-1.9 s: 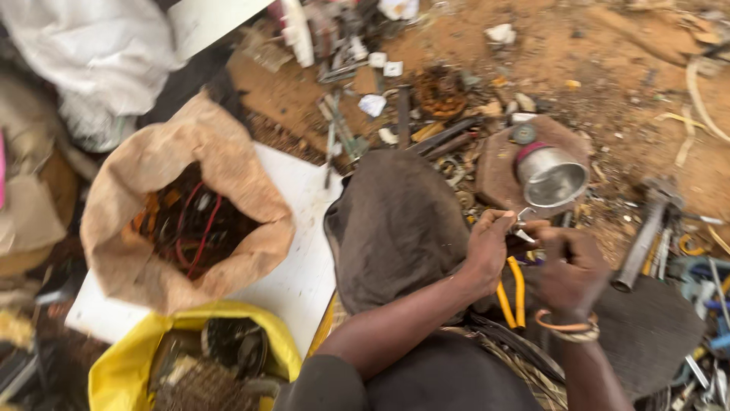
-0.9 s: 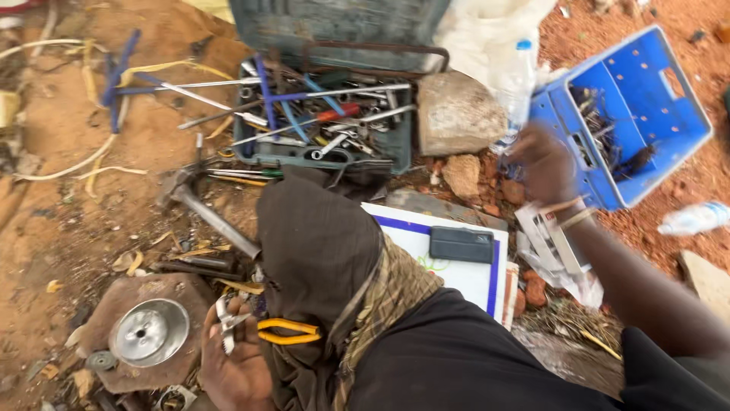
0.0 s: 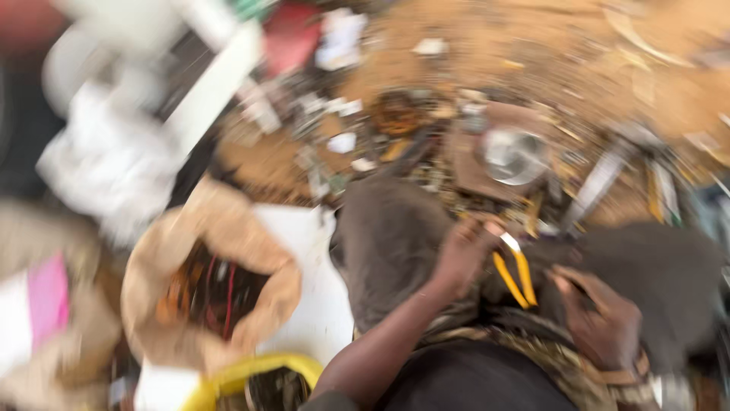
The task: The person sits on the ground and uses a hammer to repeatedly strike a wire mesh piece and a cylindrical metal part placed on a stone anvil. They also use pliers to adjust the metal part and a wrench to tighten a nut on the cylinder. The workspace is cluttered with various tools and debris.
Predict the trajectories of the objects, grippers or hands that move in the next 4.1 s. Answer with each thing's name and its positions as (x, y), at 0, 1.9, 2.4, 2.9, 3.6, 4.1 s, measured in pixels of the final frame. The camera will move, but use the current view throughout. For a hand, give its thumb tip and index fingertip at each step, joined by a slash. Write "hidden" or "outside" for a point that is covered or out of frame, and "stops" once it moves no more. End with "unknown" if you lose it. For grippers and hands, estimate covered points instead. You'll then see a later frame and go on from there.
steel cup-shaped jar: (513, 156) (513, 156) (513, 156) (513, 156) (517, 194) (488, 174)
maroon plastic jar base: (485, 137) (485, 137) (485, 137) (485, 137) (524, 182) (493, 166)
metal-handled hammer: (601, 177) (601, 177) (601, 177) (601, 177) (601, 177) (615, 166)
left hand: (499, 233)/(503, 227) (139, 212)/(149, 199) (330, 205)/(318, 192) (470, 175)/(456, 151) (511, 233)/(498, 160) (505, 193)/(471, 144)

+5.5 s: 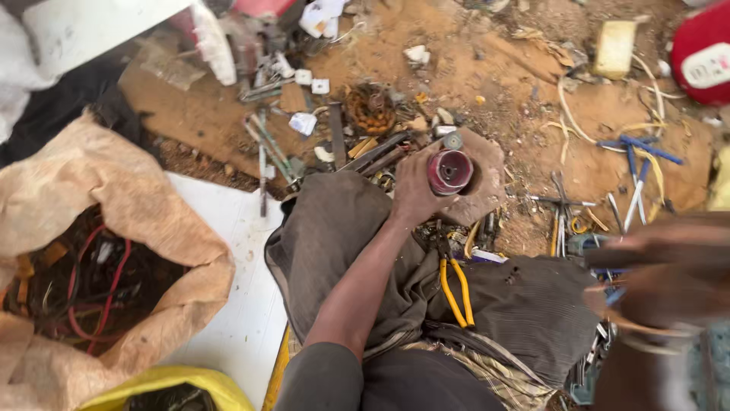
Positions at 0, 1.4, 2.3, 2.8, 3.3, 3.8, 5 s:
maroon plastic jar base: (452, 170) (453, 173) (455, 174) (449, 171) (453, 173) (451, 173) (311, 114)
metal-handled hammer: (673, 245) (656, 224) (522, 212) (484, 209) (537, 201) (671, 245) (536, 220)
left hand: (455, 200)/(430, 149) (451, 204)/(428, 153) (454, 203)/(431, 151) (454, 204)/(431, 154) (449, 205)/(425, 154) (453, 203)/(425, 152) (328, 131)/(320, 114)
right hand: (634, 236)/(635, 238) (627, 210)/(634, 214) (501, 244)/(507, 249) (477, 244)/(479, 242) (499, 223)/(510, 216) (572, 209)/(592, 210) (512, 204)/(516, 211)

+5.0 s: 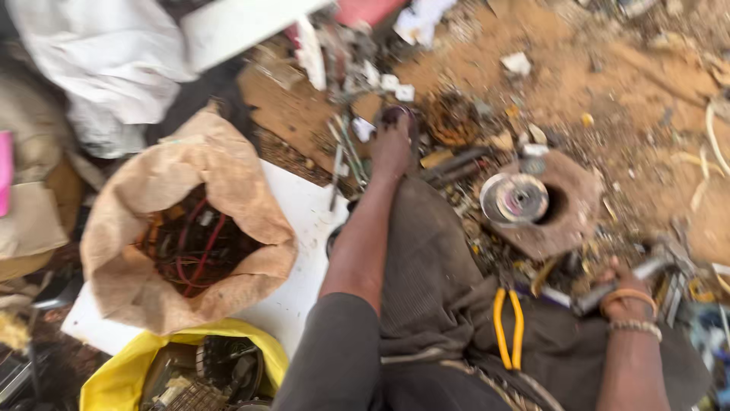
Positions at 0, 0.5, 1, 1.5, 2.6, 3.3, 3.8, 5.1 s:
maroon plastic jar base: (396, 118) (366, 127) hidden hidden hidden hidden hidden hidden
metal-handled hammer: (639, 272) (623, 273) (608, 274) stops
left hand: (409, 137)/(404, 119) (352, 119)/(352, 97) (333, 122)/(320, 97) (440, 167)/(434, 166) (462, 266)/(442, 271) (474, 274)/(457, 274) (491, 261)/(468, 266) (427, 356)/(441, 335)
right hand: (611, 246)/(615, 254) (599, 238)/(599, 242) (600, 249)/(599, 247) (638, 273)/(649, 269) (655, 295)/(664, 290) (640, 284)/(642, 290) (695, 303)/(692, 293) (561, 372)/(551, 360)

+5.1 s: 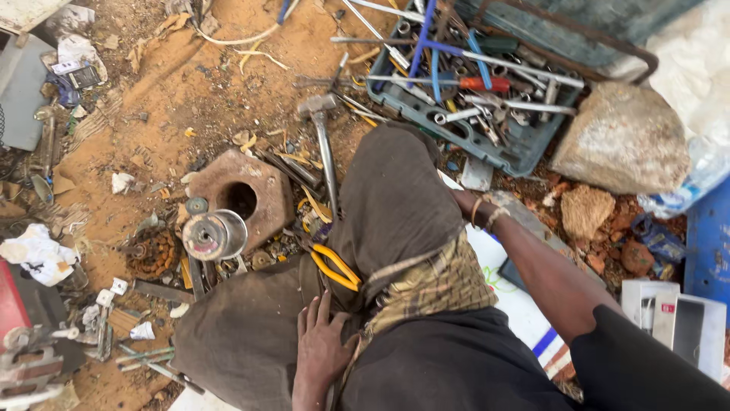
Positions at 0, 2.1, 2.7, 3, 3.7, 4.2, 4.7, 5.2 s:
left hand: (359, 334)/(346, 312) (329, 264)/(329, 265) (252, 283)/(246, 286) (229, 276)/(223, 285) (246, 278)/(240, 279) (327, 242)/(326, 238) (353, 214)/(355, 214) (345, 214)/(346, 215)

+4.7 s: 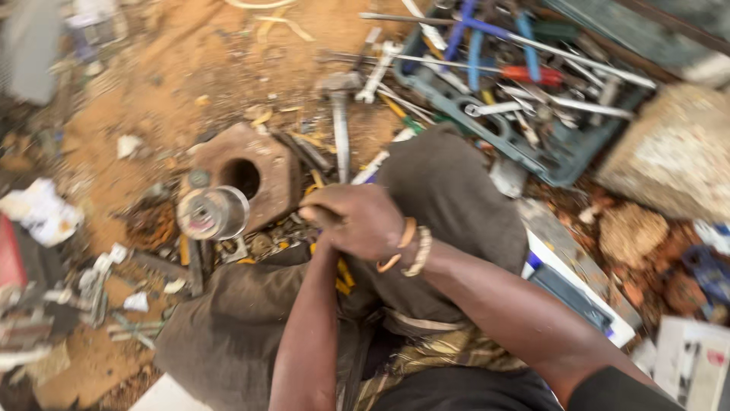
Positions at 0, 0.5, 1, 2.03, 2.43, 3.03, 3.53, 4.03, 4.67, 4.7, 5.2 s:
steel cup-shaped jar: (213, 212) (213, 212) (213, 212) (213, 208) (237, 198) (239, 194) (249, 190) (242, 193) (246, 186) (248, 182) (243, 188)
long green-handled screwdriver: hidden hidden hidden hidden hidden (413, 200) (410, 196) (387, 211) (393, 181) (388, 175) (373, 155)
left hand: (366, 205)/(368, 206) (356, 205)/(358, 206) (351, 215)/(351, 214) (260, 205)/(243, 200) (276, 208)/(204, 189) (289, 204)/(209, 174) (290, 201)/(230, 171) (252, 188)/(247, 181) (242, 198)/(227, 188) (254, 200)/(235, 187) outside
right hand: (309, 215)/(308, 207) (398, 137)/(394, 130) (534, 35)/(535, 28) unknown

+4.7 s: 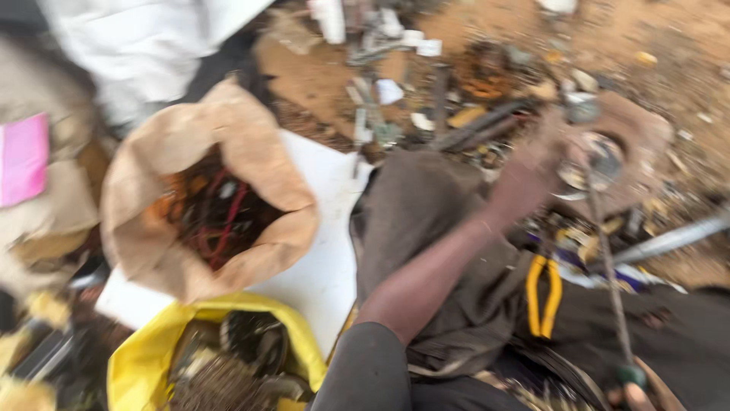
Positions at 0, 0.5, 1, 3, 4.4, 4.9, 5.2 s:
long green-handled screwdriver: (613, 285) (615, 254) outside hidden hidden hidden hidden
small grey round disc: (582, 110) (582, 110) (582, 110) (582, 110) (526, 171) hidden hidden
left hand: (553, 170)/(564, 146) (139, 31)/(35, 20) (551, 182)/(525, 119) (510, 201)/(498, 169) (525, 180)/(519, 162) (407, 102)/(401, 92) (504, 59)/(489, 31)
right hand: (624, 359)/(624, 344) (596, 305)/(595, 301) outside (718, 237)/(722, 234) (699, 244)/(697, 242) (686, 245)/(685, 240) (697, 254)/(697, 250)

